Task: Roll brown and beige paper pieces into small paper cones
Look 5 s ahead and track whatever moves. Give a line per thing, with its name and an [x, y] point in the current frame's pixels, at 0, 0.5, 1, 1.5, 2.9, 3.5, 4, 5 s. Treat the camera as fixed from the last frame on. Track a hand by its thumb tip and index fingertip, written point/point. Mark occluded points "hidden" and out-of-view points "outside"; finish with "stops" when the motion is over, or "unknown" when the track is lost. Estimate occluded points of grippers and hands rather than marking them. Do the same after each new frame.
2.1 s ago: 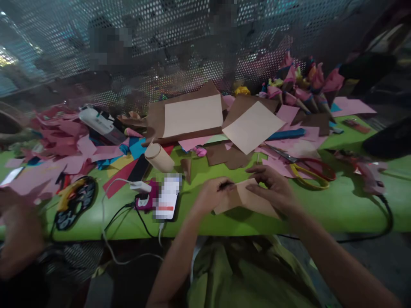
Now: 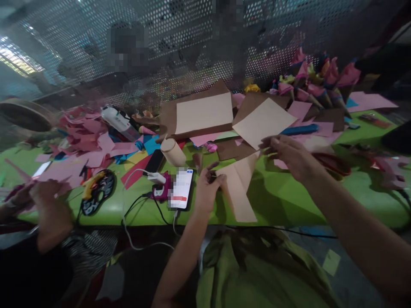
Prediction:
beige paper sheet with creases: [239, 181] [258, 185] [257, 195] [258, 198] [250, 181] [248, 182] stops
blue utility knife: [300, 130] [300, 130] [300, 130] [300, 130] [300, 130] [301, 125] [370, 163] [335, 205]
left hand: [226, 175]/[219, 164] [231, 175]/[235, 174] [247, 221]/[255, 204] [239, 216]/[253, 206] [269, 222]/[269, 195] [276, 223]/[276, 193] [279, 225]/[277, 189] [281, 226]/[274, 189]
right hand: [265, 142]/[260, 145] [254, 166]/[258, 170] [249, 174]/[248, 171] [294, 220]/[279, 202] [299, 133]/[292, 127] [307, 127]/[305, 122] [365, 173]/[353, 158] [336, 212]/[317, 199]

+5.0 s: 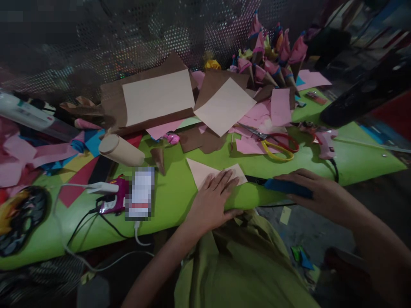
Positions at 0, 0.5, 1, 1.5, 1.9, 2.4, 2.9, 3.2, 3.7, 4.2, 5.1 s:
beige paper sheet with creases: [214, 177] [215, 176] [215, 176] [216, 177] [218, 178] [218, 178] [219, 179] [218, 180] [215, 180] [207, 166] [195, 149]
blue utility knife: [286, 187] [282, 185] [274, 189] [258, 195] [256, 196] [245, 201] [230, 208] [221, 215] [268, 136] [235, 109] [235, 113]
left hand: [244, 213]/[237, 178] [244, 213]/[238, 178] [244, 215]/[238, 178] [241, 204]/[239, 176] [216, 192]/[227, 178] [216, 192]/[227, 178] [218, 192]/[228, 179] [218, 191]/[226, 177] [206, 180]/[212, 166] [203, 164]/[203, 167] [186, 150]/[186, 153]
right hand: [287, 190]/[273, 180] [289, 189]/[274, 178] [283, 193]/[269, 182] [268, 200]/[255, 187] [269, 200]/[255, 187] [260, 205]/[246, 191] [246, 211]/[235, 198] [237, 216]/[224, 205] [271, 139]/[264, 127] [242, 107]/[237, 103] [214, 147]/[211, 149]

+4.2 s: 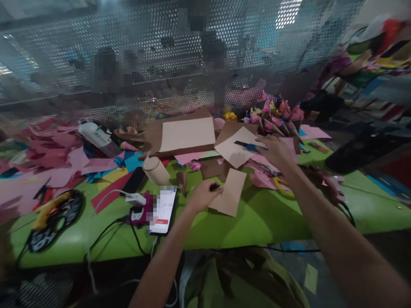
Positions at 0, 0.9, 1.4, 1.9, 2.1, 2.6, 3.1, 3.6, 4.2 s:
beige paper sheet with creases: [226, 192] [216, 176] [225, 175] [224, 174] [224, 173] [232, 172] [224, 166] [224, 182] [225, 192]
beige paper offcut strip: hidden [258, 213] [258, 213] [258, 213] [258, 213] [258, 213] [258, 213] [261, 221] [247, 138]
left hand: [223, 189]/[221, 192] [209, 175]/[208, 178] [219, 177]/[215, 183] [217, 177]/[215, 182] [216, 177]/[215, 182] [234, 196]/[224, 170] [212, 181]/[217, 179] [213, 198]/[209, 185] [212, 209]/[203, 190]
right hand: [257, 147]/[253, 143] [233, 175]/[230, 178] [231, 175]/[236, 178] [233, 173]/[239, 176] [233, 173]/[238, 177] [235, 167]/[247, 173] [241, 180]/[236, 179] [278, 243]/[252, 235] [253, 155]/[246, 144]

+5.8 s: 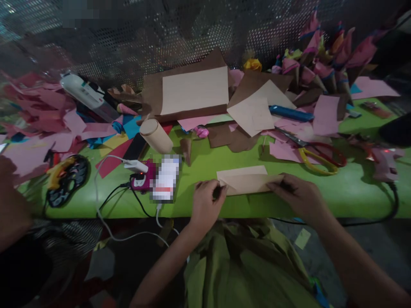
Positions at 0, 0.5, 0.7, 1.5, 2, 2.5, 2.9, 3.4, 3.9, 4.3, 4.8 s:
left hand: [223, 187]/[222, 195] [221, 185]/[219, 184] [220, 183]/[219, 185] [219, 185]/[221, 183] [218, 183]/[220, 182] [218, 182]/[220, 181] [219, 182]/[220, 181] [245, 209]/[249, 187] [246, 215]/[249, 189] [247, 215]/[247, 187] [227, 218]/[228, 191]
right hand: [267, 182]/[278, 194] [261, 177]/[270, 184] [261, 177]/[270, 183] [261, 178]/[270, 184] [264, 177]/[269, 172] [265, 175]/[263, 176] [265, 175]/[261, 174] [265, 176]/[261, 174] [271, 178]/[266, 172] [255, 214]/[247, 192] [266, 212]/[262, 190]

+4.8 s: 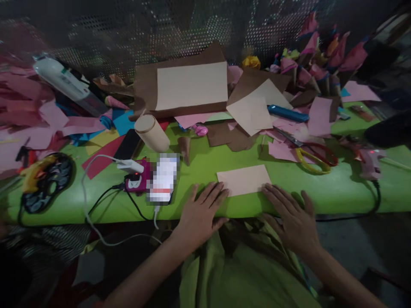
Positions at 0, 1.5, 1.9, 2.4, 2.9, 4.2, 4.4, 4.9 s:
beige paper sheet with creases: [243, 181] [244, 186] [235, 171] [256, 192] [247, 182] stops
left hand: [228, 218]/[228, 190] [228, 194]/[231, 173] [224, 188]/[227, 185] [236, 215]/[250, 194] [232, 200]/[239, 197] [225, 184]/[222, 174] [224, 184]/[223, 175] [225, 185]/[225, 176]
right hand: [265, 210]/[262, 189] [250, 177]/[243, 179] [258, 174]/[241, 171] [273, 192]/[267, 198] [274, 194]/[267, 194] [265, 179]/[271, 185] [265, 178]/[271, 184] [265, 175]/[271, 177]

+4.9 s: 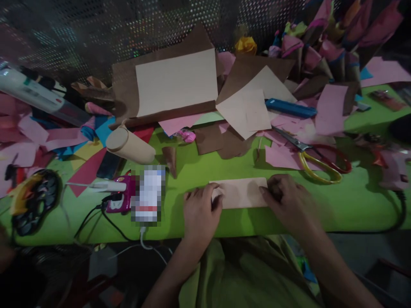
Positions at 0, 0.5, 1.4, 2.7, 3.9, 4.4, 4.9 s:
beige paper sheet with creases: [240, 192] [240, 193] [241, 195] [239, 197] [249, 184] [244, 179] [233, 181]
left hand: [217, 197]/[218, 188] [218, 197]/[224, 185] [238, 229]/[243, 198] [229, 210]/[226, 195] [262, 173]/[256, 176] [252, 168]/[247, 169] [239, 164]/[237, 168]
right hand: [262, 187]/[268, 188] [263, 190]/[255, 182] [249, 226]/[238, 205] [261, 226]/[254, 209] [276, 172]/[277, 175] [294, 160]/[282, 161] unknown

